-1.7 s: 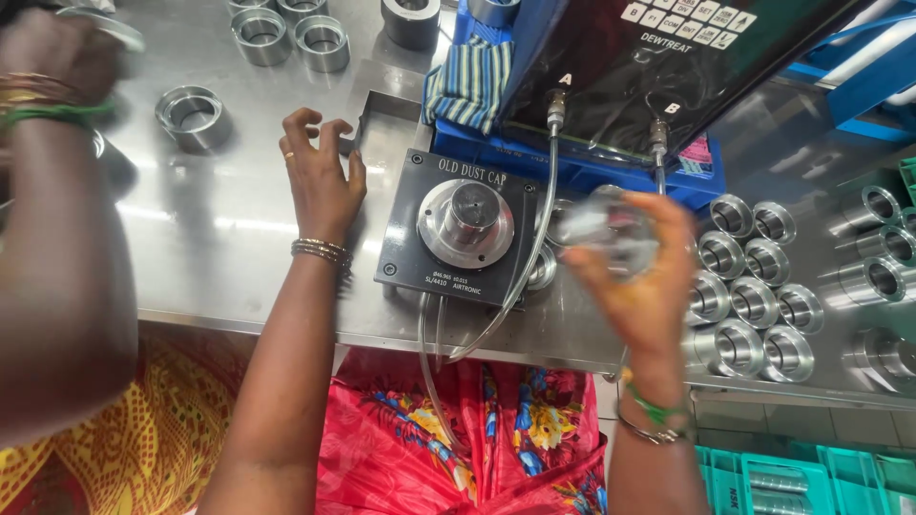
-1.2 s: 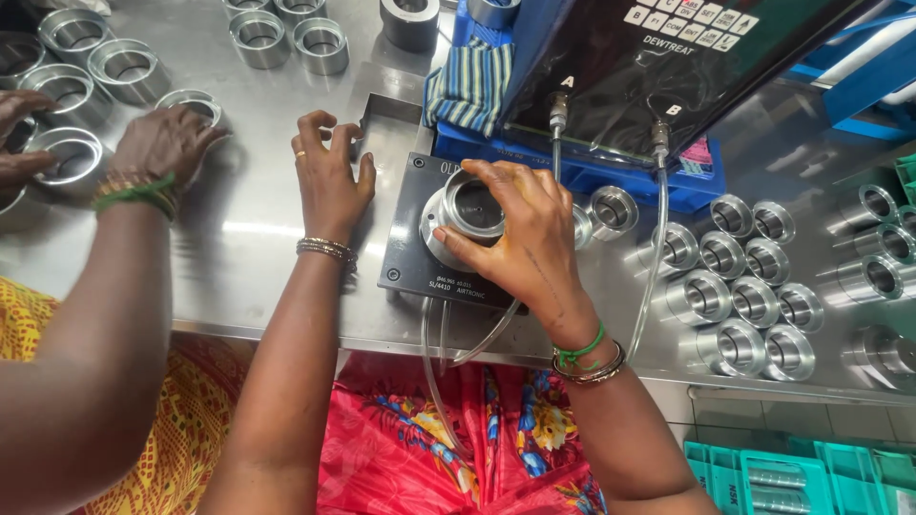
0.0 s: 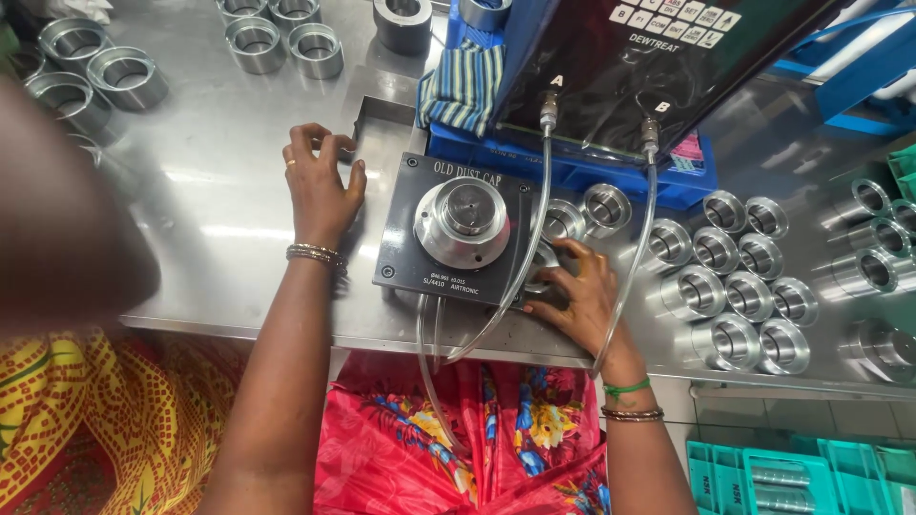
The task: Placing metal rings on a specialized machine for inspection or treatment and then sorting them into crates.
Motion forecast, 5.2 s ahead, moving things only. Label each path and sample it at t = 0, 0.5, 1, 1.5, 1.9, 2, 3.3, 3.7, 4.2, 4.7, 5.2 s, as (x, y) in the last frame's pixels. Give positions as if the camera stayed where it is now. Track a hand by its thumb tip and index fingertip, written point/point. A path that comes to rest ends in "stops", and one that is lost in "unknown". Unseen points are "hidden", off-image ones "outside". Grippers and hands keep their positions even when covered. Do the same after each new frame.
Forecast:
shiny metal ring: (468, 209) (468, 209) (468, 209) (477, 225) (450, 154) (411, 137) (374, 150) (375, 139) (377, 137) (346, 177) (237, 94)
shiny metal ring: (540, 265) (614, 287) stops
left hand: (359, 167)/(350, 148) (465, 193)/(439, 166) (442, 246)/(424, 167) (504, 274)/(489, 184) (498, 199)/(454, 130) (467, 174)/(417, 110) (384, 193)/(362, 155) (377, 177)/(364, 144) (379, 172)/(366, 139) (382, 201)/(338, 191) (307, 159)/(279, 122)
right hand: (526, 310)/(539, 277) (581, 313)/(614, 292) (582, 312)/(615, 287) (581, 313)/(614, 287) (581, 313)/(613, 285) (582, 312)/(614, 285) (580, 311)/(610, 284) (580, 311)/(610, 285) (581, 312)/(610, 284) (582, 312)/(611, 286) (582, 308)/(629, 269)

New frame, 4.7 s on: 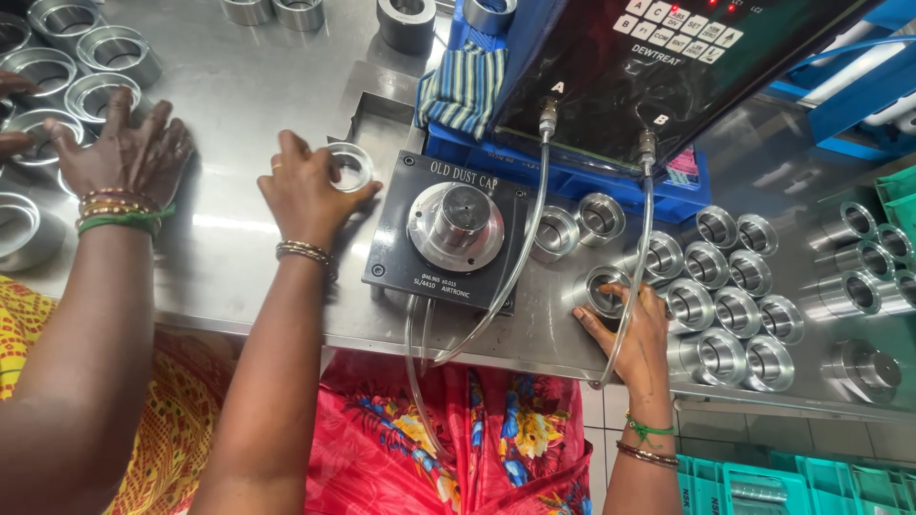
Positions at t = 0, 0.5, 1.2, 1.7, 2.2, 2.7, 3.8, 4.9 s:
shiny metal ring: (345, 167) (238, 76) (238, 76) hidden hidden hidden hidden hidden
shiny metal ring: (607, 290) (607, 294) (674, 283) (480, 203) (465, 210) (465, 210) (467, 213) (441, 153)
shiny metal ring: (552, 232) (552, 232) (552, 232) (552, 232) (552, 232) (552, 232) (599, 287) (593, 288)
left hand: (380, 195)/(336, 182) (306, 147)/(279, 108) (333, 147)/(321, 123) (335, 147)/(326, 127) (338, 148)/(329, 128) (343, 150)/(336, 130) (481, 260)/(477, 179) (481, 206)/(449, 131)
right hand: (576, 315)/(605, 291) (576, 311)/(623, 275) (640, 286)/(695, 272) (436, 235)/(490, 170) (483, 234)/(521, 168) (551, 259)/(572, 225) (571, 315)/(598, 298) (566, 315)/(594, 298)

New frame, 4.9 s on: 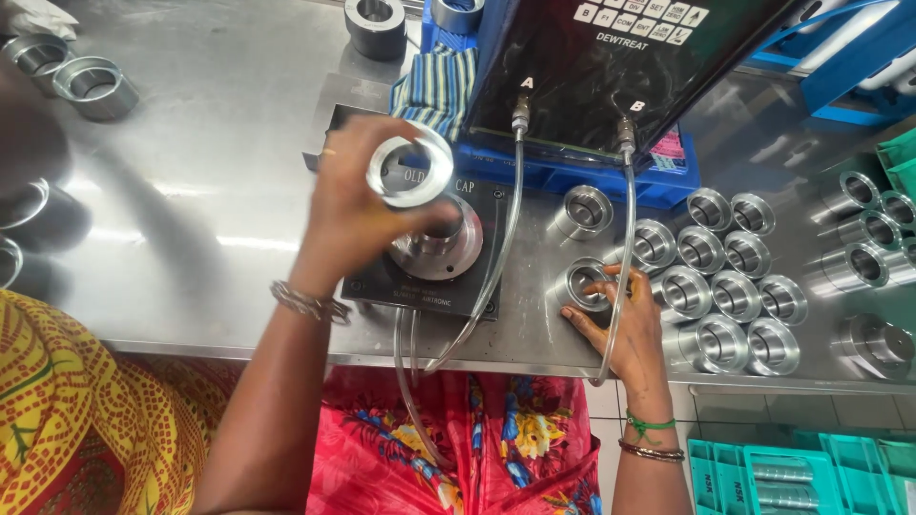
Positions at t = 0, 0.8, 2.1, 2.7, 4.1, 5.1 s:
shiny metal ring: (411, 164) (341, 174) (200, 162) (146, 155) stops
shiny metal ring: (588, 283) (587, 282) (587, 284) (591, 300) (444, 216) (443, 216)
left hand: (456, 214)/(415, 142) (357, 213)/(358, 190) (253, 197)/(250, 158) (315, 181)/(312, 162) (328, 179)/(322, 165) (332, 172)/(324, 161)
right hand: (562, 314)/(589, 294) (561, 314)/(588, 292) (562, 315)/(589, 294) (555, 320)/(597, 280) (394, 248)/(429, 182) (566, 263)/(596, 243)

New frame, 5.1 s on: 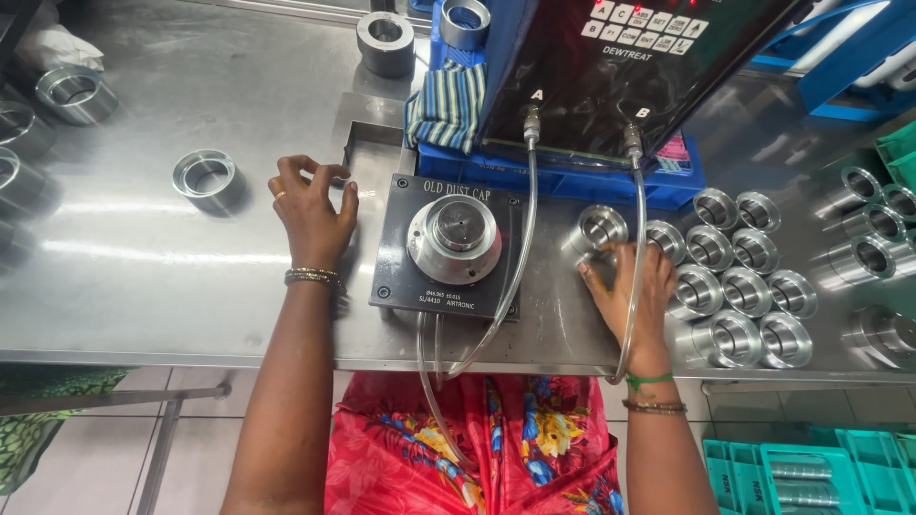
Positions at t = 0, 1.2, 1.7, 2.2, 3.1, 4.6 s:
shiny metal ring: (459, 227) (433, 178) (358, 213) (371, 162) (200, 184) (136, 241)
shiny metal ring: (601, 229) (608, 287) (610, 295) (611, 294) (699, 293) (468, 235)
left hand: (352, 188)/(345, 178) (482, 229)/(438, 171) (380, 243)/(367, 212) (373, 195)/(354, 163) (248, 201)/(241, 165) (498, 264)/(461, 199)
right hand: (580, 271)/(609, 250) (575, 319)/(610, 307) (573, 318)/(605, 307) (574, 318)/(605, 305) (683, 296)/(720, 297) (630, 292)/(665, 272)

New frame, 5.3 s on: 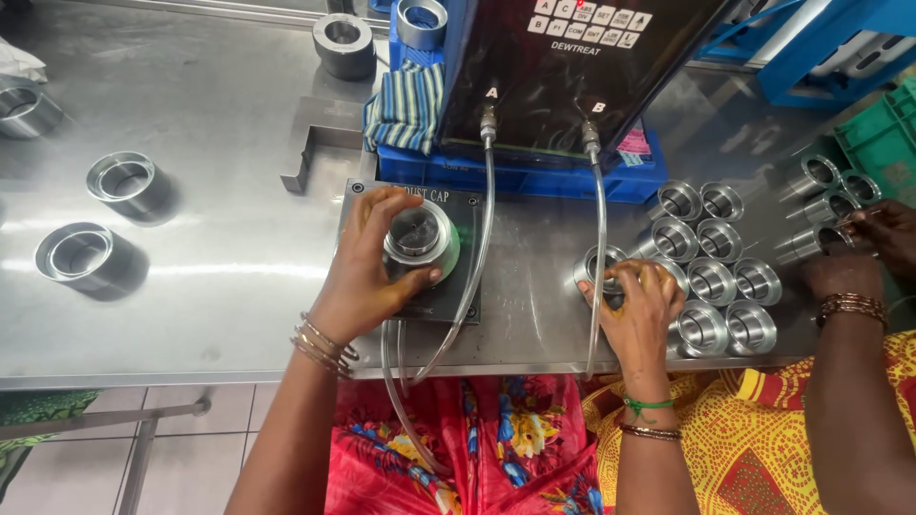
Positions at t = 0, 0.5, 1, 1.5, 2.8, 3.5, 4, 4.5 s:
shiny metal ring: (417, 233) (377, 160) (326, 201) (330, 168) (155, 215) stops
shiny metal ring: (605, 269) (605, 281) (603, 284) (666, 276) (429, 230) (426, 232) (341, 138) (334, 193)
shiny metal ring: (663, 278) (663, 278) (663, 278) hidden (658, 279) (618, 295) (615, 294) (610, 291)
left hand: (439, 277)/(415, 201) (434, 206)/(380, 140) (355, 224)/(336, 202) (345, 203)/(327, 172) (455, 274)/(433, 193) (456, 280)/(428, 195) (401, 169)/(345, 140) (359, 217)/(335, 198)
right hand: (577, 288)/(603, 281) (573, 296)/(603, 296) (564, 301)/(603, 280) (636, 269)/(673, 270) (636, 279)/(655, 278) (583, 307)/(631, 269) (583, 304)/(620, 275) (583, 301)/(615, 277)

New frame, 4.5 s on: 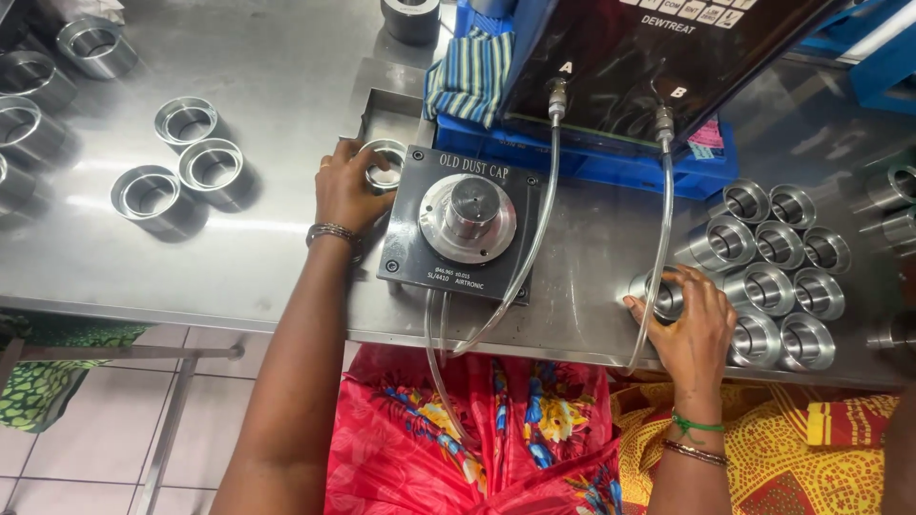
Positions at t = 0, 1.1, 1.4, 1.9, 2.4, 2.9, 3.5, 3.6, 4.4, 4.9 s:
shiny metal ring: (382, 163) (333, 159) (259, 135) stops
shiny metal ring: (660, 296) (661, 295) (661, 297) (594, 214) (460, 201) (481, 204) (490, 208) (487, 209) (371, 176) (386, 139)
shiny metal ring: (753, 339) (753, 339) (753, 339) (753, 339) (753, 339) (753, 339) (667, 289) stops
left hand: (404, 190)/(383, 169) (361, 175)/(334, 168) (288, 167)/(283, 130) (345, 152)/(335, 129) (349, 147)/(339, 129) (523, 233)/(486, 165) (517, 251)/(493, 173) (517, 251)/(483, 168) (397, 194)/(362, 180) (384, 169)/(369, 140)
right hand: (628, 303)/(666, 281) (622, 303)/(674, 273) (625, 304)/(677, 275) (543, 240)/(609, 172) (455, 244)/(512, 142) (656, 305)/(681, 299) (624, 302)/(668, 275) (627, 301)/(666, 276) (632, 296)/(666, 277) (630, 294)/(668, 274)

